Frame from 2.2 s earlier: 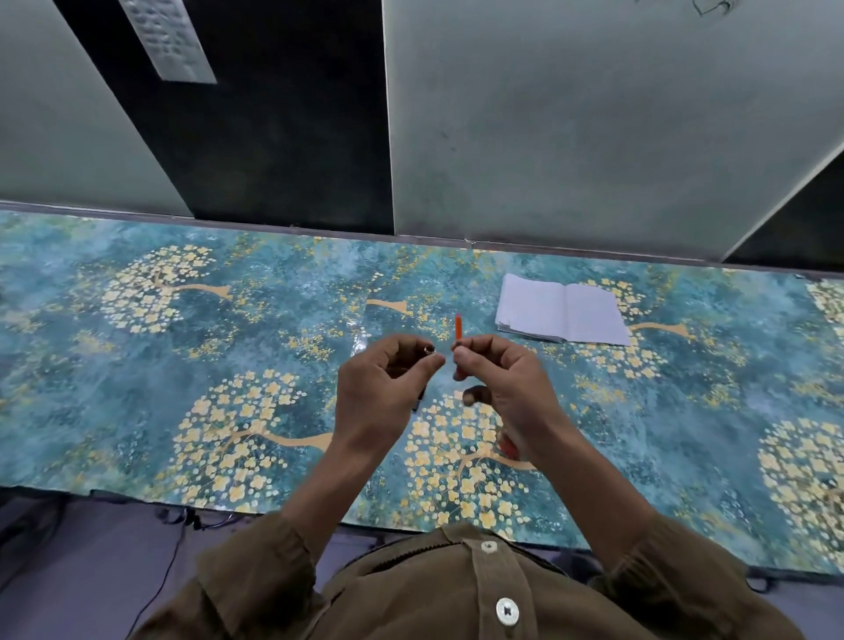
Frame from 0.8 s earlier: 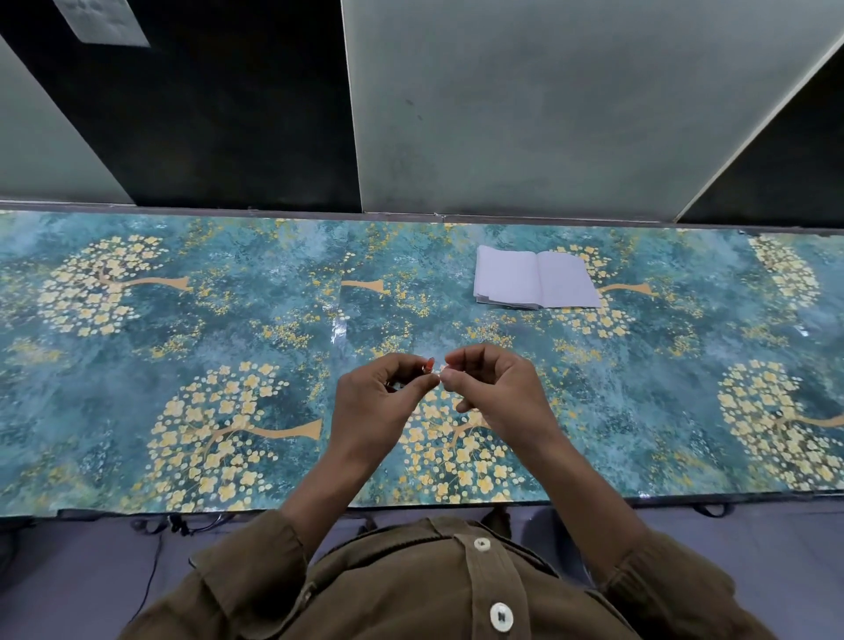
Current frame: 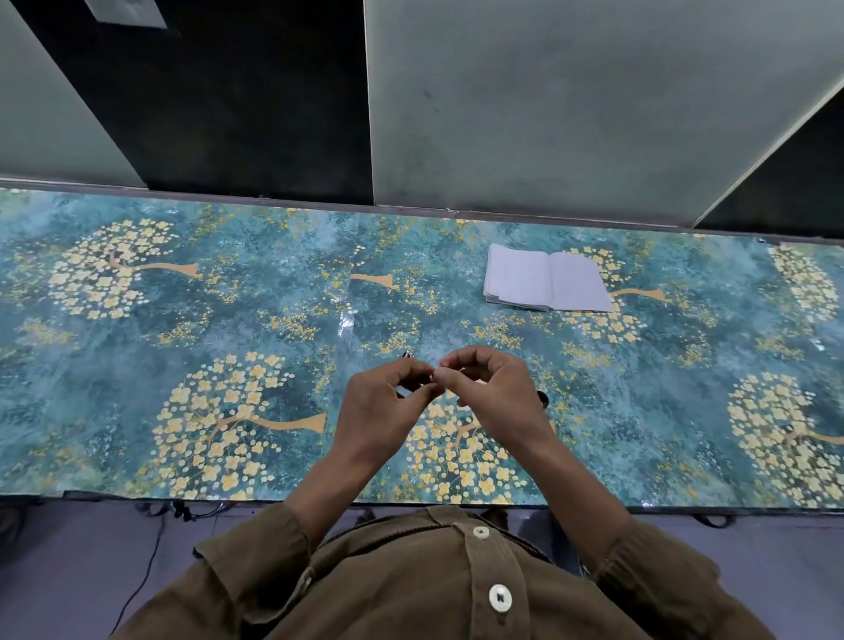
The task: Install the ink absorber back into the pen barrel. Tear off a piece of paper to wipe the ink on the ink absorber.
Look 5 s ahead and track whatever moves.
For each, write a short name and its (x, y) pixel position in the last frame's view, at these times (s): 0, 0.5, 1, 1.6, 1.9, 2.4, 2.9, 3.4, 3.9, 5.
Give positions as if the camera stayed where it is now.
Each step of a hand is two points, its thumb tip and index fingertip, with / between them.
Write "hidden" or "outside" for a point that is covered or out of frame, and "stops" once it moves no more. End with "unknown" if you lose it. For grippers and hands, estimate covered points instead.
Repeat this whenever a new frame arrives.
orange ink absorber: (457, 368) (465, 370) (514, 341) (520, 306) (531, 299) (540, 300) (555, 314) (560, 317) (567, 316) (512, 256)
white tissue sheet: (579, 282) (579, 282) (579, 282) (579, 282) (579, 282) (592, 280) (592, 328) (584, 335) (581, 337) (502, 243)
left hand: (439, 385)/(437, 373) (441, 397)/(429, 394) (514, 356)/(508, 335) (519, 321)/(520, 319) (531, 315)/(533, 311) (541, 316)/(540, 314) (553, 330)/(551, 326) (561, 333)/(558, 329) (564, 332)/(568, 329) (497, 278)/(509, 282)
right hand: (438, 372)/(443, 369) (477, 356)/(479, 356) (528, 327)/(528, 331) (568, 310)/(569, 311) (590, 300)/(627, 295) (600, 306)/(605, 311) (625, 326)/(617, 302) (592, 333)/(599, 339) (602, 342)/(619, 344) (530, 235)/(511, 244)

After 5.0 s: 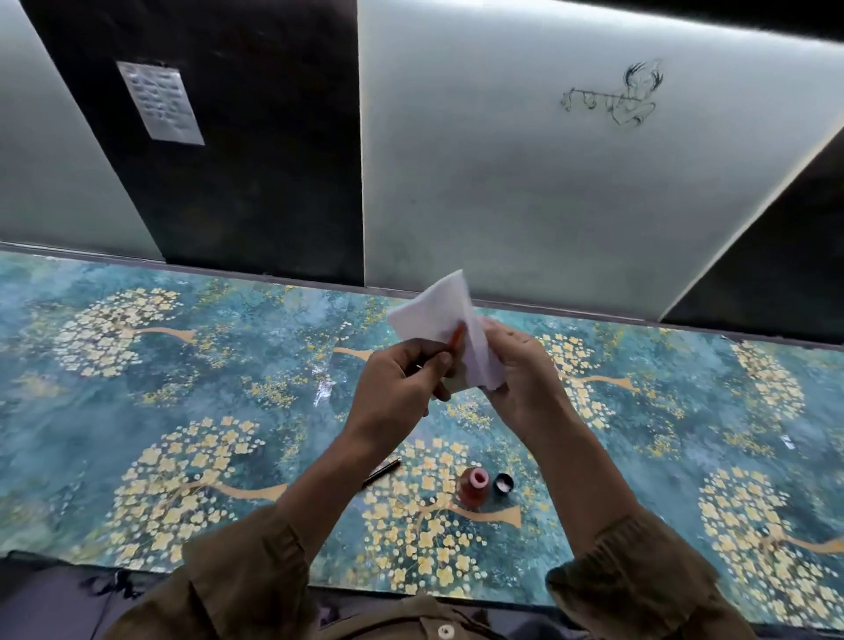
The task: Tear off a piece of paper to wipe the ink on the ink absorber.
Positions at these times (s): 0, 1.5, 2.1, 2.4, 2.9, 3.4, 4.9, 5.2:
orange ink absorber: (456, 339) hidden hidden (554, 463) (524, 434) hidden hidden hidden
white tissue sheet: (448, 327) (472, 379) (548, 434) (569, 456) (527, 430) (451, 393) (447, 370) (445, 360)
left hand: (444, 358)/(453, 361) (467, 410)/(488, 405) (527, 471)/(542, 460) (544, 485)/(553, 481) (514, 454)/(528, 454) (438, 419)/(457, 426) (440, 395)/(454, 392) (439, 385)/(452, 378)
right hand: (470, 322)/(454, 329) (495, 372)/(493, 361) (570, 430)/(564, 421) (595, 441)/(593, 429) (540, 433)/(535, 409) (467, 402)/(464, 377) (470, 369)/(461, 356) (466, 359)/(455, 348)

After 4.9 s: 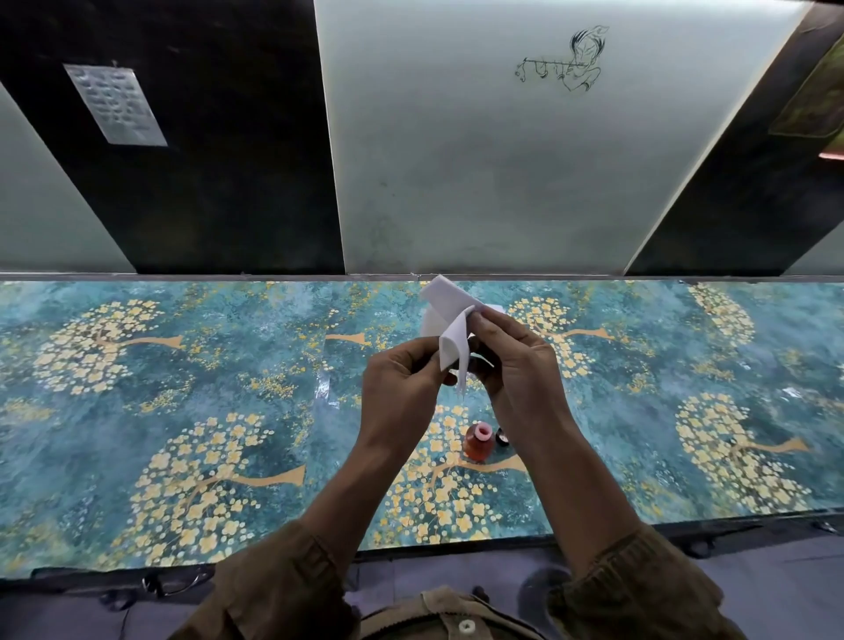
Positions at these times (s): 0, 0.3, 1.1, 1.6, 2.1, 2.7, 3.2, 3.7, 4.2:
orange ink absorber: hidden hidden hidden (429, 322) (421, 324) (395, 364) (364, 355) (347, 343) (342, 363)
white tissue sheet: (451, 325) (447, 318) (427, 301) (428, 321) (434, 336) (402, 370) (403, 355) (407, 333) (391, 381)
left hand: (447, 349)/(459, 345) (445, 341)/(456, 332) (426, 325)/(430, 316) (427, 339)/(426, 329) (415, 339)/(420, 339) (390, 376)/(394, 377) (359, 368)/(360, 368) (344, 355)/(347, 357) (338, 375)/(341, 376)
right hand: (472, 320)/(463, 310) (466, 314)/(455, 305) (446, 299)/(438, 292) (442, 306)/(430, 308) (437, 332)/(429, 312) (401, 354)/(399, 344) (414, 340)/(411, 339) (419, 338)/(423, 338) (406, 390)/(405, 377)

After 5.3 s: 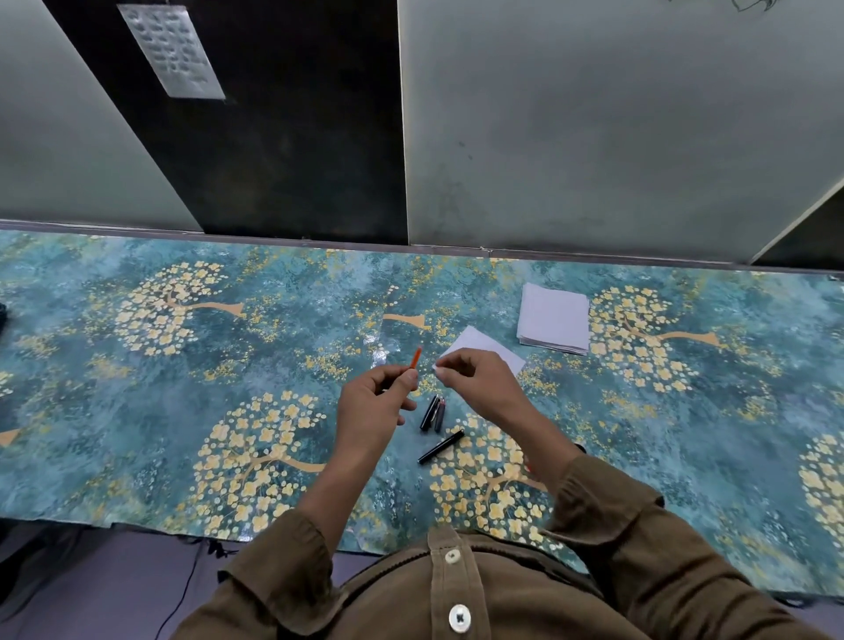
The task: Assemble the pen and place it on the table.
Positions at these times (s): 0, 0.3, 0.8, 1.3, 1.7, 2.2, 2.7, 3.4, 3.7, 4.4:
orange ink absorber: (414, 360) (442, 383) (498, 425) (522, 438) (519, 395) (476, 403) (459, 417) hidden hidden hidden
black pen barrel: (442, 446) (442, 446) (454, 436) (487, 439) (494, 409) (456, 418) (446, 441) (434, 468) (400, 443) (369, 428)
black pen nib section: (439, 416) (439, 416) (439, 416) (439, 416) (439, 416) (439, 416) (439, 416) (439, 416) (439, 416) (458, 414)
left hand: (408, 373)/(413, 373) (442, 398)/(444, 396) (461, 443)/(448, 432) (493, 447)/(490, 441) (500, 419)/(500, 413) (464, 433)/(461, 422) (450, 447)/(452, 436) (436, 479)/(437, 472) (408, 453)/(407, 447) (376, 437)/(373, 430)
right hand: (438, 369)/(439, 366) (443, 390)/(439, 385) (507, 418)/(503, 411) (533, 432)/(526, 427) (538, 383)/(529, 378) (479, 398)/(472, 388) (445, 430)/(450, 413) (448, 456)/(442, 458) (452, 423)/(451, 430) (455, 421)/(469, 401)

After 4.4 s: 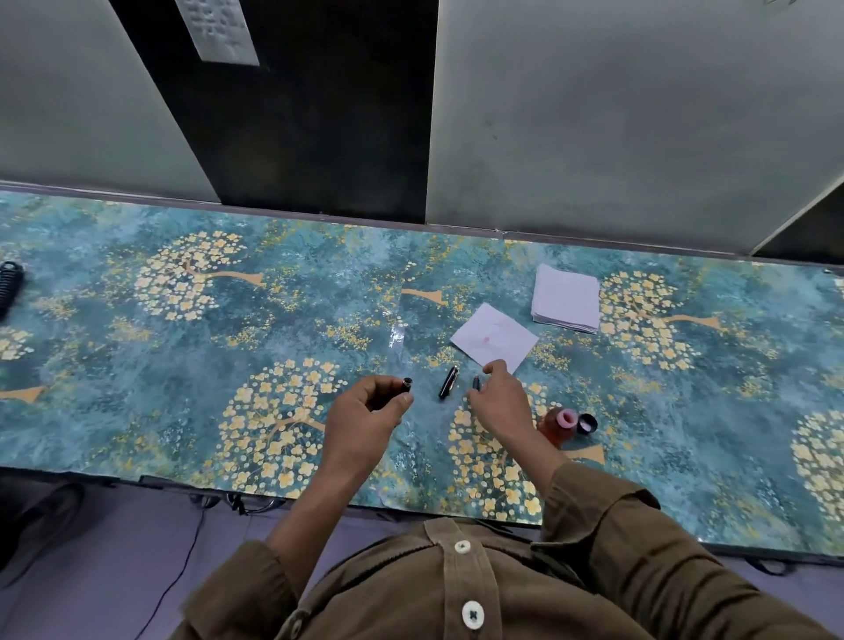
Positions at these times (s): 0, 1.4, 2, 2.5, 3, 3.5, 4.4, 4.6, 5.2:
black pen barrel: (402, 387) (426, 433) (437, 410) (450, 388) (470, 379) (464, 392) (450, 380) (451, 377) (441, 406)
black pen nib section: (476, 384) (489, 418) (474, 373) (486, 354) (503, 343) (508, 354) (477, 343) (478, 345) (462, 368)
left hand: (408, 395)/(406, 388) (449, 438)/(452, 421) (446, 420)/(448, 403) (457, 396)/(461, 377) (475, 392)/(480, 375) (482, 403)/(479, 388) (455, 393)/(460, 378) (452, 389)/(459, 377) (441, 401)/(452, 399)
right hand: (473, 390)/(486, 372) (467, 421)/(480, 426) (461, 393)/(461, 393) (467, 371)/(463, 368) (486, 365)/(482, 350) (478, 369)/(494, 375) (467, 368)/(458, 354) (465, 366)/(458, 355) (449, 387)/(443, 381)

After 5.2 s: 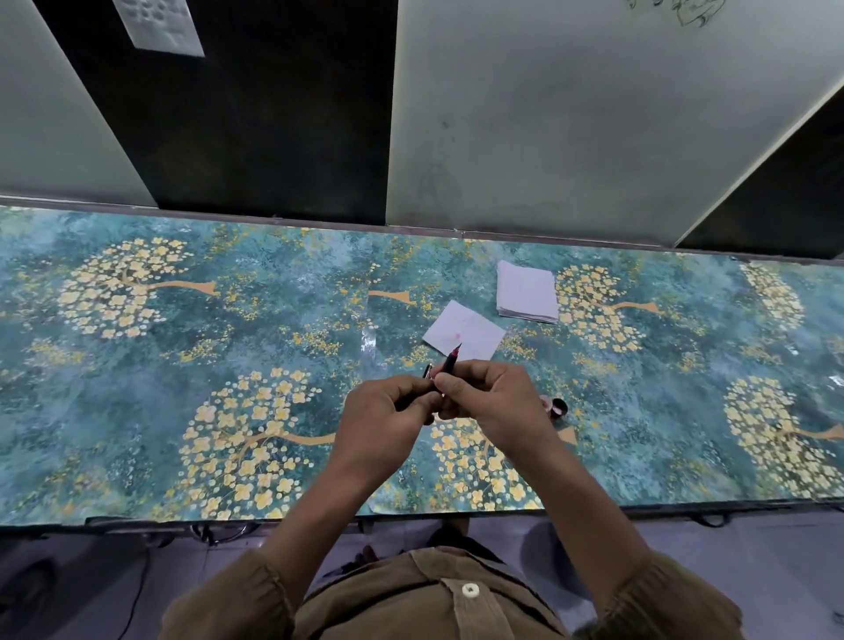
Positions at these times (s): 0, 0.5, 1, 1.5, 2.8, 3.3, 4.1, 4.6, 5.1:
black pen barrel: (433, 400) (398, 403) (374, 423) (382, 400) (466, 357) (467, 357) (458, 361) (421, 387) (410, 380)
black pen nib section: (450, 360) (409, 380) (379, 374) (382, 345) hidden hidden hidden hidden hidden
black pen cap with clip: (427, 371) (427, 371) (426, 380) (435, 381) (491, 288) (494, 293) (478, 329) (435, 358) (420, 358)
left hand: (432, 395)/(443, 392) (405, 402)/(410, 402) (377, 402)/(379, 394) (383, 376)/(383, 363) (468, 328)/(481, 324) (480, 332)/(487, 322) (475, 360)/(462, 345) (430, 380)/(428, 381) (415, 381)/(413, 384)
right hand: (440, 380)/(432, 374) (429, 397)/(429, 393) (427, 374)/(438, 371) (430, 378)/(437, 383) (490, 281)/(476, 265) (493, 285)/(484, 273) (468, 321)/(475, 344) (454, 350)/(459, 362) (484, 346)/(487, 354)

